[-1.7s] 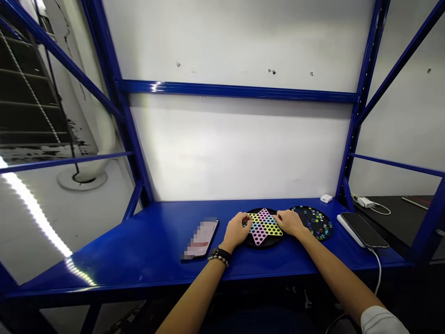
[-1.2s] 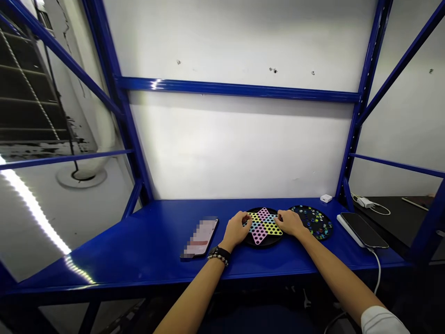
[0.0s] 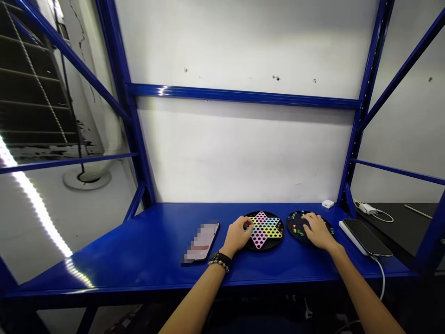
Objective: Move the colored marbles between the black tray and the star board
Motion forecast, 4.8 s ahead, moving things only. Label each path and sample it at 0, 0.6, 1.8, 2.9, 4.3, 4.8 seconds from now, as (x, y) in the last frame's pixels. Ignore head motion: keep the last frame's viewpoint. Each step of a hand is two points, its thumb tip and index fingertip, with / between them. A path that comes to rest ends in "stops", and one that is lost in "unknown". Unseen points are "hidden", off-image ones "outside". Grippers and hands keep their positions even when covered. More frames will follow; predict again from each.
right hand: (305, 226)/(301, 220) (299, 223)/(298, 225) (310, 224)/(310, 225) (318, 205)/(322, 212) (288, 218)/(288, 217) (301, 199)/(301, 207)

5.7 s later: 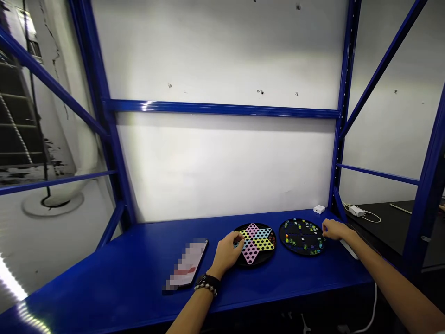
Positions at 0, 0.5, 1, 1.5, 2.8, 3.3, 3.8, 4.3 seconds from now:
right hand: (324, 235)/(325, 232) (314, 209)/(313, 216) (310, 222)/(311, 225) (305, 220)/(306, 225) (254, 252)/(256, 253) (251, 261)/(252, 257) (290, 244)/(284, 235) (319, 250)/(317, 251)

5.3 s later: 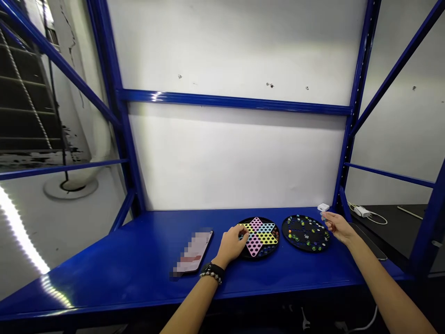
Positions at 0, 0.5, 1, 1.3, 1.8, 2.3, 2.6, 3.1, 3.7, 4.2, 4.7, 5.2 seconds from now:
bunch of light blue marbles: hidden hidden (318, 212) hidden hidden hidden (300, 210) hidden hidden hidden hidden hidden

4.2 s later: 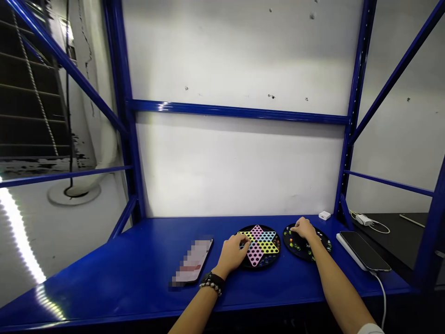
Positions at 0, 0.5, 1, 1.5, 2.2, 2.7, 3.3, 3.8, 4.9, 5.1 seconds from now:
right hand: (292, 229)/(296, 231) (262, 228)/(264, 228) (261, 225)/(264, 226) (259, 224)/(261, 228) (256, 233)/(261, 225) (255, 235)/(266, 224) (256, 240)/(260, 227) (264, 229)/(266, 231) (291, 223)/(288, 223) (313, 245)/(310, 242)

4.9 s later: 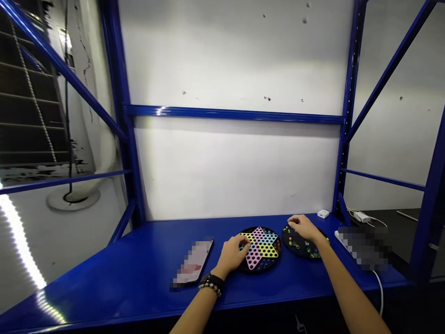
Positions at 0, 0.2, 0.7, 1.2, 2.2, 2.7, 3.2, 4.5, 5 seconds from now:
right hand: (289, 223)/(286, 224) (311, 244)/(308, 241) (319, 254)/(309, 250) (312, 244)/(306, 239) (295, 227)/(298, 226) (287, 221)/(290, 224) (300, 207)/(300, 211) unknown

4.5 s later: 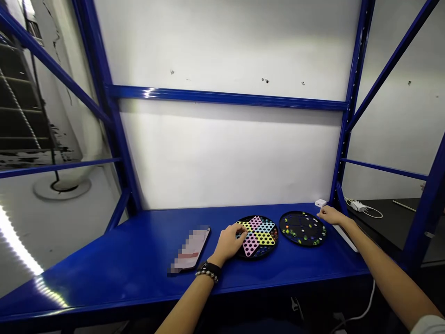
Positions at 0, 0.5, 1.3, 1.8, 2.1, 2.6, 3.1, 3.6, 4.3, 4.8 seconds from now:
bunch of white marbles: hidden hidden hidden (323, 204) (305, 211) (272, 224) (234, 239) hidden hidden (238, 250)
left hand: (244, 233)/(246, 234) (243, 232)/(246, 234) (244, 232)/(245, 234) (244, 232)/(246, 233) (244, 232)/(246, 233) (244, 231)/(245, 233) (229, 219)/(233, 224) stops

